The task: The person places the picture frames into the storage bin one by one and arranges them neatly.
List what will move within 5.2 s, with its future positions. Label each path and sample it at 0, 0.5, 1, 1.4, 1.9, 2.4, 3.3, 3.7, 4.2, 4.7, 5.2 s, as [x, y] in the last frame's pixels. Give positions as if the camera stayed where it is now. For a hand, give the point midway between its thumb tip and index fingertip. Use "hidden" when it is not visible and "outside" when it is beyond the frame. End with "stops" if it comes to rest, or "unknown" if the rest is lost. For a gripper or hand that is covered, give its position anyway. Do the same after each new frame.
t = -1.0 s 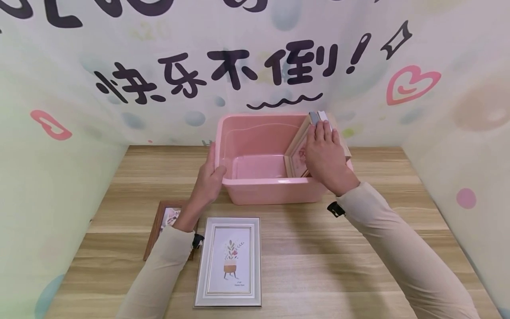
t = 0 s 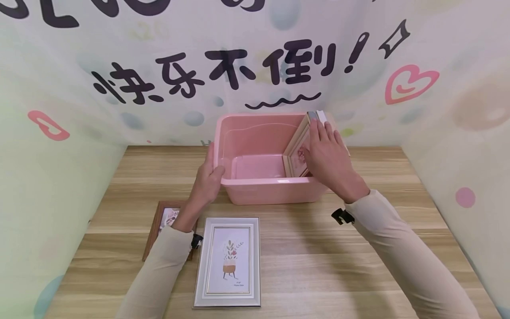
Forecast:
right hand: [308, 134] [300, 141] [281, 160] [262, 184] [244, 208] [242, 214] [242, 221] stops

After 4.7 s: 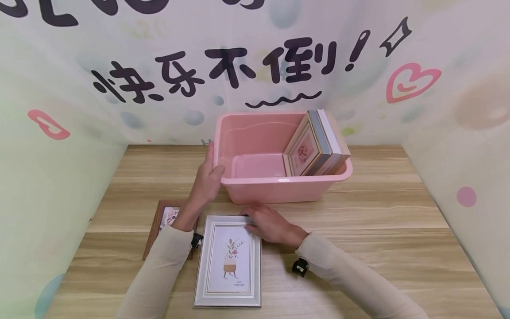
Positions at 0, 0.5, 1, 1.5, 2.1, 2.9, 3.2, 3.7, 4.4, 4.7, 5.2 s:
white picture frame with potted plant print: [229, 260] [232, 261] [234, 262] [238, 260] [246, 247] [268, 199] [276, 179] [294, 150] [308, 118] stops
right hand: [242, 220] [243, 223] [243, 224] [246, 223] [249, 210] [285, 175] [299, 156] [318, 128] [337, 96] [337, 92] [330, 97]

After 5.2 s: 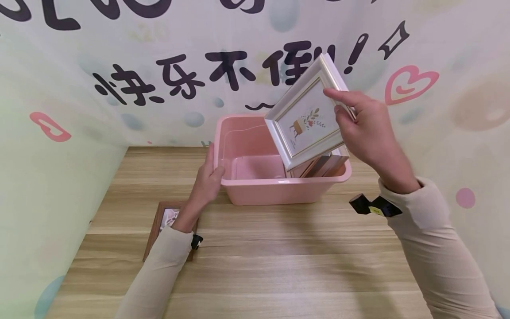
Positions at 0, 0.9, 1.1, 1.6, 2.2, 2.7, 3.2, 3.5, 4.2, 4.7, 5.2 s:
white picture frame with potted plant print: [308, 118] [302, 131] [301, 134] [300, 139] [295, 145] [288, 149] [290, 147] [290, 148] [291, 149] [295, 149] [297, 150]
right hand: [329, 99] [314, 113] [313, 116] [310, 122] [298, 134] [288, 141] [289, 141] [289, 137] [294, 136] [299, 138] [305, 133]

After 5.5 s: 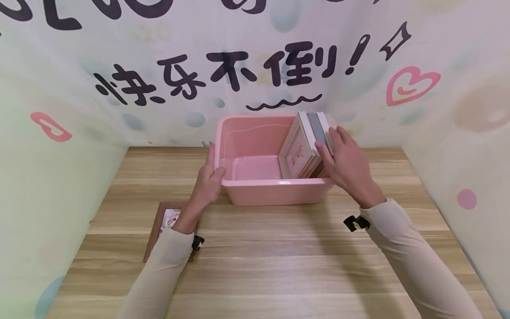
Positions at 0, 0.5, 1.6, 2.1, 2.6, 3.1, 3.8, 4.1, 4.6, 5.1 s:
small brown wooden picture frame: [171, 230] [171, 230] [175, 233] [175, 231] [175, 228] [175, 206] [183, 162] [197, 147] [225, 127] [256, 117]
left hand: [218, 152] [214, 151] [189, 206] [190, 212] [190, 205] [187, 180] [194, 133] [208, 119] [236, 99] [267, 92]

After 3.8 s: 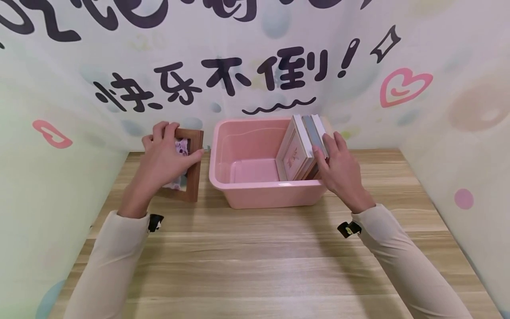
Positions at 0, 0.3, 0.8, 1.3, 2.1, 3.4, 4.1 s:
small brown wooden picture frame: [178, 165] [190, 151] [216, 131] [247, 120] [278, 114] [283, 139] [283, 148]
left hand: [190, 137] [203, 123] [229, 103] [260, 96] [290, 95] [292, 128] [289, 141]

